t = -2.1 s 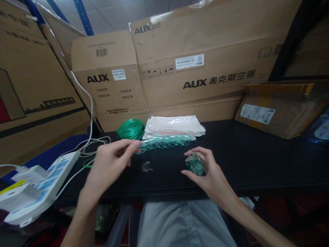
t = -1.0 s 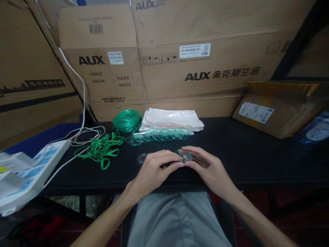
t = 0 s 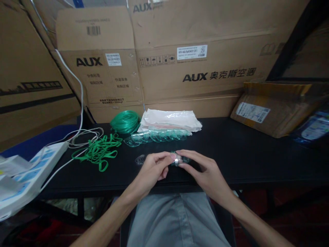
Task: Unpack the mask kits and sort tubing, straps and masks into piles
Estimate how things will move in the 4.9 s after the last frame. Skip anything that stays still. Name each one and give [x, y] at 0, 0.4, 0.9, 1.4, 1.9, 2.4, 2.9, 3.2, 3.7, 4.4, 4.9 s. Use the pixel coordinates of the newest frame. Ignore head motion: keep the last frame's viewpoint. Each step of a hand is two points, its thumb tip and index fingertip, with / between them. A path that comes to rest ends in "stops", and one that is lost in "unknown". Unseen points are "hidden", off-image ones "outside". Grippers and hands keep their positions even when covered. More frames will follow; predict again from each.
clear green oxygen mask: [180, 158] [183, 158] [184, 158] [187, 161] [188, 160] [188, 162] [188, 163] [188, 165] [181, 161] [180, 165] [180, 168]
metal nose clip: [176, 161] [178, 160] [179, 160] [180, 162] [182, 158] [181, 158] [180, 157] [180, 163] [171, 159] [170, 164] [168, 160]
left hand: [177, 155]/[178, 162] [177, 156]/[180, 160] [177, 161]/[179, 160] [178, 162]/[176, 159] [183, 165]/[183, 167] [182, 165]/[183, 169] [180, 163]/[176, 157] [180, 170]/[182, 157] [170, 166]/[174, 155] [168, 170]/[172, 163] [166, 165]/[170, 157]
right hand: [181, 164]/[176, 155] [182, 161]/[179, 152] [183, 161]/[179, 153] [183, 162]/[179, 159] [184, 159]/[180, 156] [183, 160]/[179, 159] [184, 159]/[182, 155] [184, 158]/[185, 155] [180, 167]/[177, 155] [179, 167]/[175, 162] [180, 167]/[176, 165]

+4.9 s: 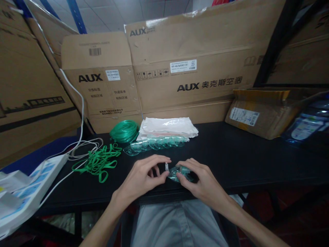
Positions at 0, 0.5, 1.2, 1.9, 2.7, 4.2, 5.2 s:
clear green oxygen mask: [179, 174] [176, 174] [185, 134] [179, 140] hidden hidden hidden
stack of clear green masks: [156, 145] [156, 145] [156, 145] [159, 143] [166, 143] [168, 144] [171, 143]
left hand: [165, 172]/[169, 163] [150, 171]/[152, 162] [171, 139]/[172, 133] [173, 142]/[177, 136] [164, 130]/[166, 132] [159, 144]/[165, 140] [167, 145]/[171, 135]
right hand: [179, 173]/[175, 171] [177, 174]/[174, 170] [187, 137]/[186, 132] [185, 143]/[180, 138] [181, 145]/[176, 137] [182, 147]/[176, 135] [182, 146]/[179, 135]

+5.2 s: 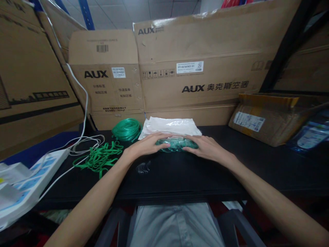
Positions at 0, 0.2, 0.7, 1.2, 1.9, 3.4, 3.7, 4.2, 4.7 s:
clear green oxygen mask: hidden hidden [185, 151] [166, 155] [155, 152] hidden hidden hidden hidden
stack of clear green masks: [174, 144] [173, 145] [170, 145] [160, 144] [152, 143] [162, 146] [163, 145] [165, 146] [167, 145]
left hand: [169, 146]/[174, 136] [171, 146]/[176, 137] [170, 143]/[174, 137] [156, 133]/[157, 135] [141, 163]/[146, 158] [147, 143]/[148, 142] [149, 144]/[150, 142] [157, 155]/[164, 146] [157, 154]/[164, 146]
right hand: [185, 148]/[182, 136] [186, 148]/[183, 137] [188, 154]/[183, 143] [171, 160]/[168, 148] [160, 158]/[159, 147] [182, 147]/[183, 152] [183, 148]/[183, 153] [175, 151]/[173, 141] [180, 148]/[175, 143]

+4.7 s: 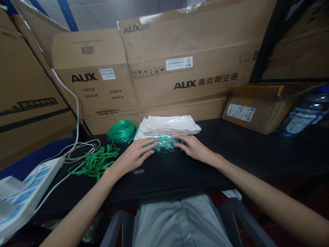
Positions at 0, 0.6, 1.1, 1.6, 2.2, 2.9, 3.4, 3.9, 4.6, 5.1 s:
clear green oxygen mask: hidden [173, 153] [172, 169] [173, 169] [173, 169] [173, 168] [173, 168] [173, 168] [174, 166] [174, 170]
stack of clear green masks: [163, 143] [154, 145] stops
metal nose clip: hidden hidden hidden [147, 169] [145, 170] [156, 166] hidden hidden hidden [161, 168]
left hand: [153, 153]/[160, 144] [141, 143]/[146, 141] [145, 171]/[142, 161] [144, 173]/[146, 166] [144, 174]/[147, 173] [152, 168]/[157, 171] unknown
right hand: [176, 145]/[171, 140] [181, 152]/[175, 147] [177, 177]/[172, 161] [178, 176]/[172, 160] [178, 175]/[172, 160] [192, 160]/[186, 145] [125, 225]/[106, 246] [176, 211]/[162, 222] [171, 172]/[167, 162] [172, 176]/[167, 168]

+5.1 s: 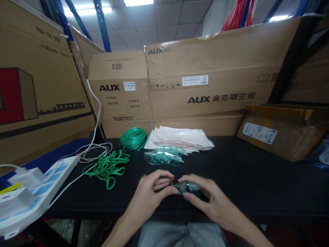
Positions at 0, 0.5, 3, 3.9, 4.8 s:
metal nose clip: [171, 183] [174, 176] [179, 186] [178, 180] [183, 184]
left hand: [177, 189]/[174, 180] [178, 181]/[177, 185] [178, 186]/[178, 194] [180, 182]/[177, 191] [182, 183]/[180, 190]
right hand: [183, 194]/[177, 183] [185, 198]/[179, 188] [183, 228]/[175, 226] [187, 179]/[186, 185] [188, 181]/[181, 184]

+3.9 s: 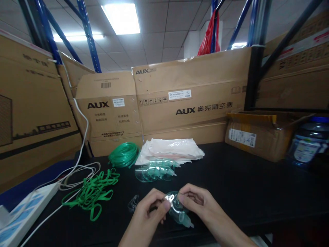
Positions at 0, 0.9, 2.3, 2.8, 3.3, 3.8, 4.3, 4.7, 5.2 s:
clear green oxygen mask: [178, 209] [181, 209] [182, 210] [185, 213] [182, 208] [180, 206] [182, 206] [178, 207] [176, 216]
metal nose clip: [170, 198] [176, 202] [178, 207] [179, 209] [172, 205] [172, 204] [173, 206] [177, 210] [177, 213]
left hand: [171, 201]/[170, 212] [173, 201]/[173, 209] [175, 207]/[175, 215] [178, 211]/[178, 223] [174, 202]/[175, 210] [174, 201]/[170, 221] [170, 197]/[170, 223] [170, 204]/[172, 199] [169, 209]/[175, 207]
right hand: [178, 196]/[178, 203] [179, 199]/[173, 203] [179, 204]/[176, 209] [182, 199]/[179, 206] [174, 217]/[170, 195] [173, 217]/[171, 195] [174, 217]/[169, 201] [175, 222]/[169, 201] [174, 227]/[167, 212]

